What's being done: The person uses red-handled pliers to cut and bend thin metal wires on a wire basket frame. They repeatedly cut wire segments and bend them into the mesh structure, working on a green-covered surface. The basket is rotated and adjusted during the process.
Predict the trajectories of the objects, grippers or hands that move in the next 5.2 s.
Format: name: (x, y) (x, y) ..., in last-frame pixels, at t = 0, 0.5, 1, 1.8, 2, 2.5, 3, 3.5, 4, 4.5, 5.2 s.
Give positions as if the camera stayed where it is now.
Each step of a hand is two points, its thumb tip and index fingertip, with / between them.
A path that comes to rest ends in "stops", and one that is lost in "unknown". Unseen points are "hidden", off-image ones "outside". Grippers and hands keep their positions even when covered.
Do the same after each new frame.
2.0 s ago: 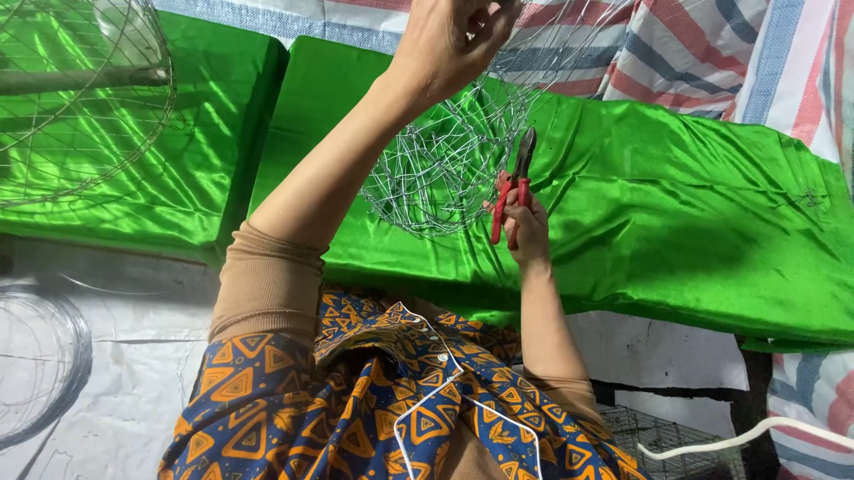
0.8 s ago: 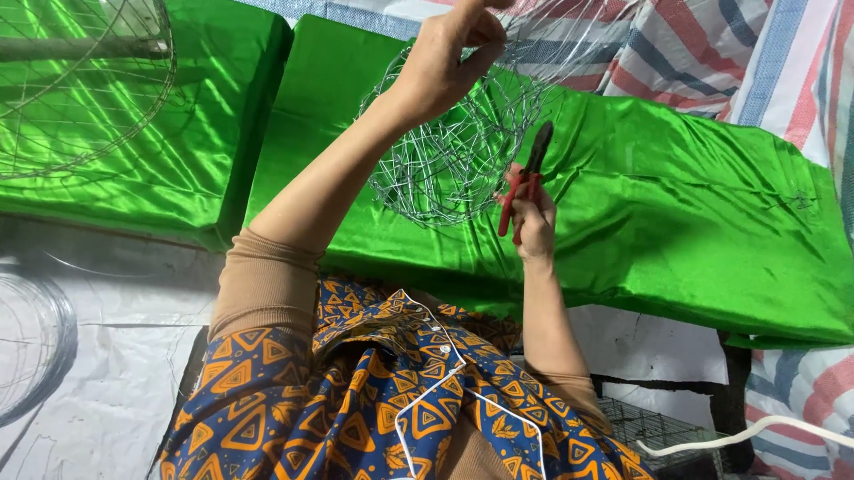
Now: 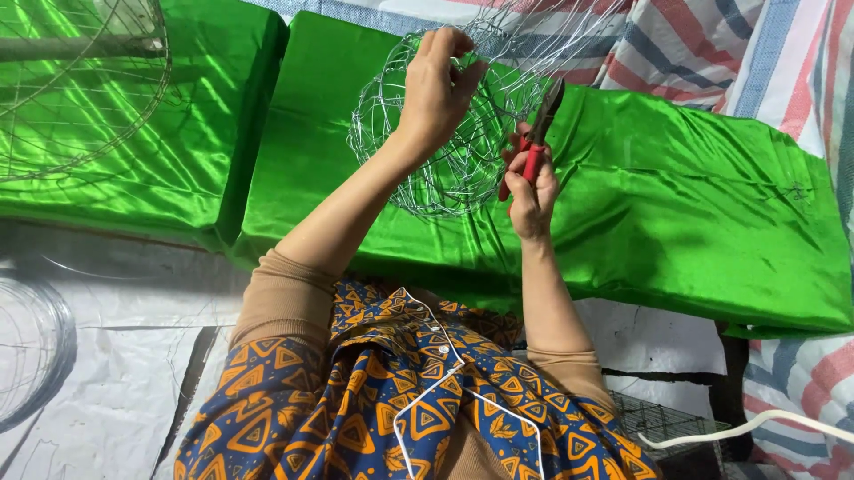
left hand: (480, 66)/(468, 45) (479, 89)/(486, 57) (490, 80)/(496, 67) (500, 41)/(484, 27) (501, 44)/(493, 52) (485, 28)/(478, 34) (499, 56)/(479, 51) (486, 53)/(477, 37) (499, 57)/(502, 12) (491, 62)/(477, 59) (482, 62)/(486, 58)
right hand: (509, 175)/(508, 172) (506, 168)/(506, 164) (502, 169)/(506, 133) (499, 170)/(503, 134) (499, 171)/(499, 144) (497, 171)/(500, 140) (497, 173)/(498, 151) stops

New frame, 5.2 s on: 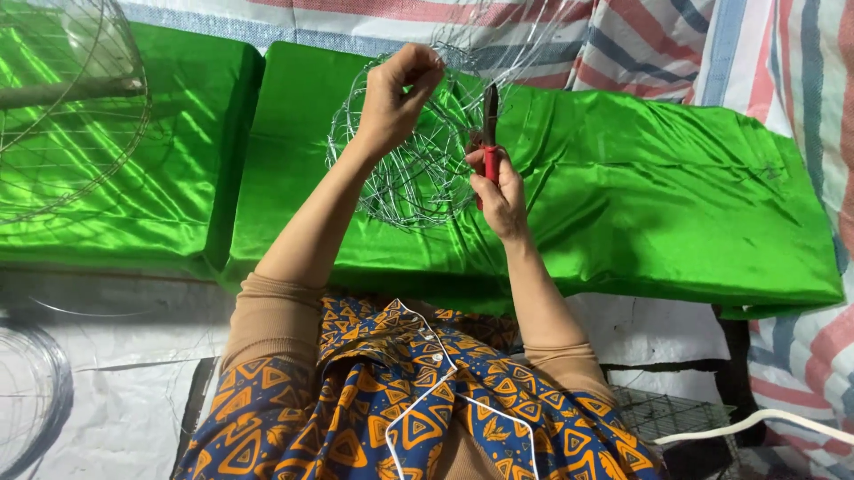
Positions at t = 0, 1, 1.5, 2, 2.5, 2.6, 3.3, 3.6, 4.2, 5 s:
red-handled pliers: (490, 145) (495, 152) (503, 150) (513, 106) (544, 143) (528, 146) (503, 49) (501, 51) (570, 124) (466, 131)
small woven wire basket frame: (411, 137) (408, 142) (407, 138) (404, 141) (399, 143) (397, 144) (406, 143) (402, 144) (398, 143) (391, 148)
left hand: (440, 74)/(443, 71) (440, 65)/(442, 63) (433, 57)/(433, 64) (438, 60)/(435, 75) (441, 58)/(447, 66) (442, 59)/(451, 68) (428, 48)/(439, 42) (436, 52)/(442, 55) (426, 48)/(430, 50) (424, 76)/(422, 69)
right hand: (475, 179)/(468, 160) (481, 188)/(474, 168) (486, 183)/(480, 161) (492, 145)/(493, 113) (516, 175)/(518, 146) (505, 181)/(508, 142) (474, 60)/(477, 48) (474, 63)/(477, 44) (529, 143)/(532, 127) (465, 174)/(466, 140)

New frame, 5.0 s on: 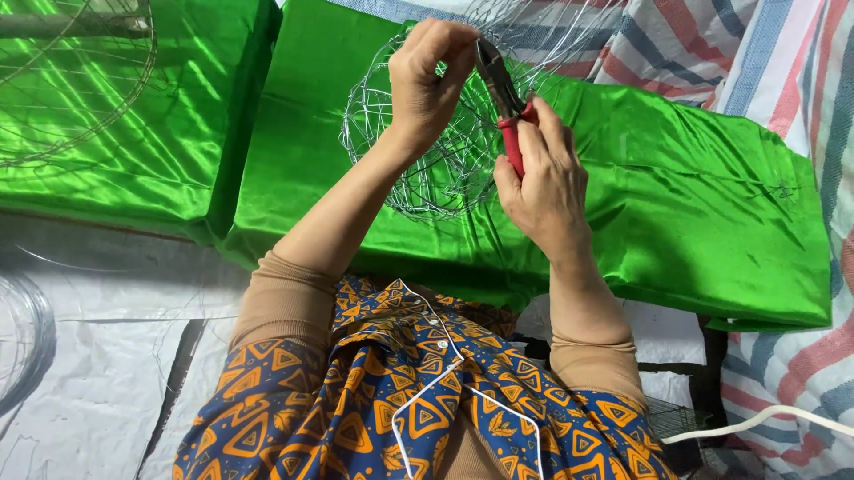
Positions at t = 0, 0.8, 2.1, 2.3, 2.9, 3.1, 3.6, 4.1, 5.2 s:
red-handled pliers: (511, 113) (520, 110) (522, 125) (508, 138) (492, 138) (496, 139) (502, 138) (510, 132) (513, 132)
left hand: (476, 49)/(477, 41) (480, 56)/(482, 50) (492, 50)/(487, 54) (494, 53)/(488, 54) (481, 67)/(489, 66) (479, 71)/(488, 64) (480, 68)/(489, 67) (486, 64)/(495, 54) (490, 61)/(505, 57)
right hand: (504, 159)/(510, 123) (516, 146)/(519, 115) (537, 151)/(523, 157) (524, 166)/(517, 176) (531, 151)/(523, 173) (527, 146)/(517, 169) (529, 143)/(518, 167) (533, 134)/(522, 156) (521, 138)/(483, 134)

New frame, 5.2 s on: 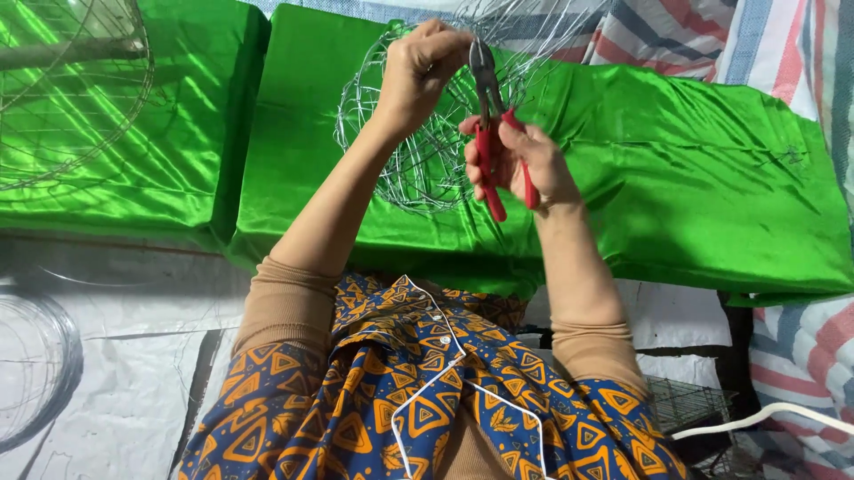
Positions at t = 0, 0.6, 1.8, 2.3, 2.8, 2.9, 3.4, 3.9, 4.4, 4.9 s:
red-handled pliers: (494, 121) (480, 125) (485, 134) (516, 107) (503, 120) (497, 123) (490, 113) (514, 106) (487, 127) (493, 113)
left hand: (466, 50)/(481, 45) (465, 60)/(474, 44) (474, 67)/(483, 50) (485, 58)/(494, 39) (482, 56)/(491, 39) (481, 57)/(491, 42) (469, 49)/(479, 30) (485, 52)/(495, 35) (476, 52)/(485, 48) (474, 45)/(479, 33)
right hand: (502, 127)/(465, 125) (503, 124)/(458, 132) (505, 131)/(476, 135) (509, 126)/(522, 122) (527, 113)/(479, 124) (524, 116)/(479, 122) (501, 110)/(465, 111) (507, 120)/(530, 109) (513, 122)/(474, 124) (510, 107)/(466, 109)

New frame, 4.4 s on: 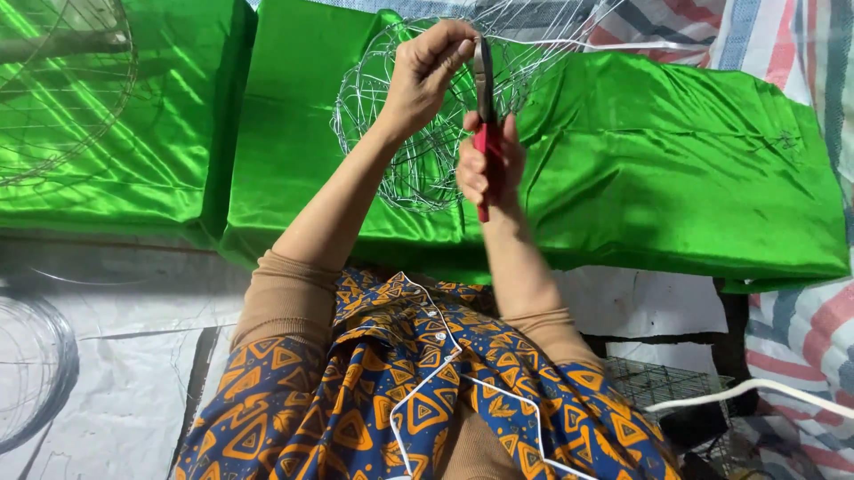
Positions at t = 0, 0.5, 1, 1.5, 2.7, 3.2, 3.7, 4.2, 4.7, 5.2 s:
red-handled pliers: (486, 123) (492, 108) (518, 96) (519, 91) (485, 109) (520, 103) (530, 79) (534, 83) (525, 80) (509, 85)
left hand: (474, 46)/(483, 42) (472, 39)/(477, 27) (473, 36)/(481, 26) (472, 44)/(483, 15) (468, 24)/(477, 16) (467, 27)/(468, 32) (469, 29)/(475, 30) (467, 29)/(478, 24) (461, 42)/(450, 22) (494, 64)/(499, 100)
right hand: (512, 117)/(472, 120) (509, 102)/(464, 105) (517, 111)/(498, 98) (519, 109)/(538, 81) (504, 110)/(450, 115) (510, 133)/(518, 123) (517, 99)/(566, 42) (517, 97)/(563, 38) (503, 93)/(547, 76) (532, 80)/(526, 52)

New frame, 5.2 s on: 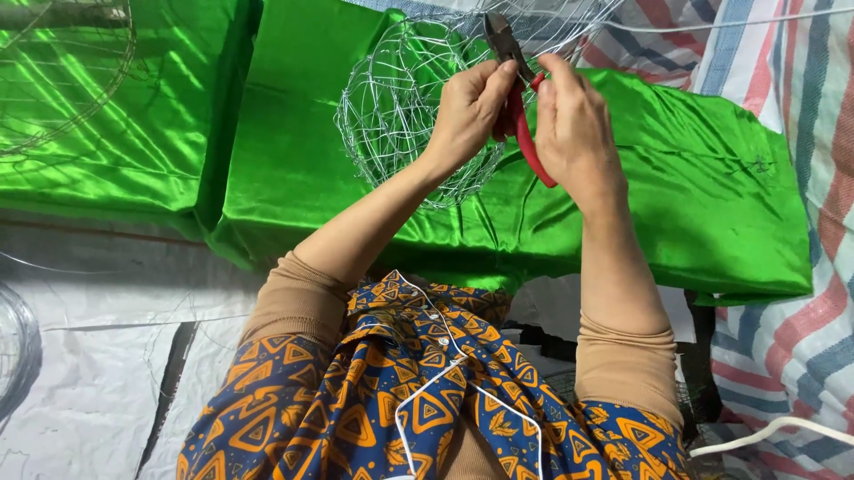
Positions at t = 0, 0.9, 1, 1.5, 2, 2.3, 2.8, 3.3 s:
red-handled pliers: (523, 88) (535, 92) (534, 90) (530, 87) (523, 97) (533, 90) (529, 92) (513, 121)
left hand: (512, 66)/(512, 102) (490, 22)/(496, 20) (492, 26)/(502, 8) (486, 23)/(500, 13) (490, 27)/(504, 14) (484, 23)/(501, 13) (482, 36)/(496, 25) (477, 50)/(490, 49)
right hand: (547, 84)/(542, 57) (550, 80)/(546, 73) (550, 79)/(547, 72) (548, 79)/(542, 66) (522, 143)/(550, 56) (526, 125)/(567, 46) (519, 120)/(535, 118) (520, 150)/(483, 142)

